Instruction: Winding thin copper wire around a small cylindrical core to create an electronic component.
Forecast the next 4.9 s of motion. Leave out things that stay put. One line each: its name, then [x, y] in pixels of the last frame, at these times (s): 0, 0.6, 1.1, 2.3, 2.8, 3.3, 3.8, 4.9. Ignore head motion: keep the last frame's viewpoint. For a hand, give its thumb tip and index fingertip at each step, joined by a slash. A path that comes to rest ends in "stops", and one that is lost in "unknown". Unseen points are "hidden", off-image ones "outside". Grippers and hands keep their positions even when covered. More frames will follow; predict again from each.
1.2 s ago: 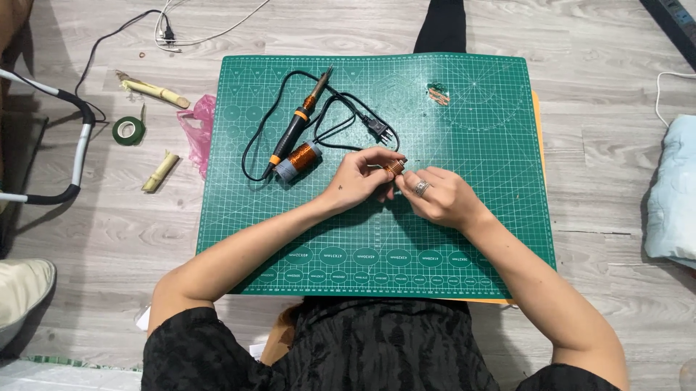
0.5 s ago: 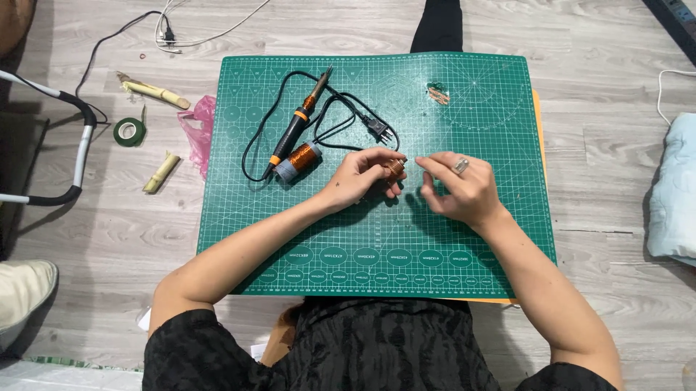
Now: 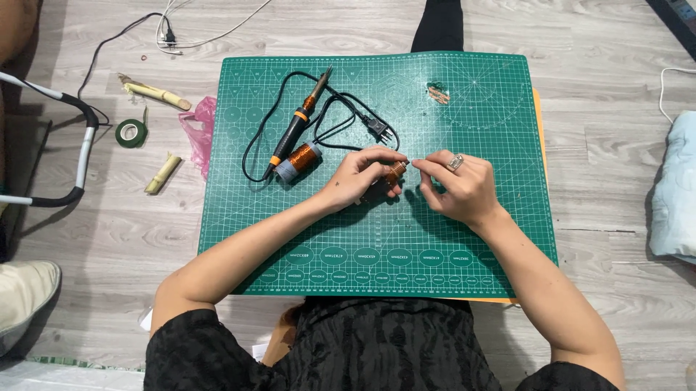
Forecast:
small cylindrical core wound with copper wire: [397, 172] [404, 193] [406, 186] [406, 179] stops
left hand: [386, 168]/[403, 159] [399, 205]/[415, 184] [403, 192]/[412, 183] [405, 188]/[411, 186] [399, 183]/[403, 175] stops
right hand: [426, 165]/[418, 165] [426, 161]/[420, 162] [421, 169]/[416, 167] [417, 174]/[412, 174] [411, 180]/[409, 180] [413, 176]/[413, 179] [410, 177]/[413, 180] [408, 181]/[410, 181]

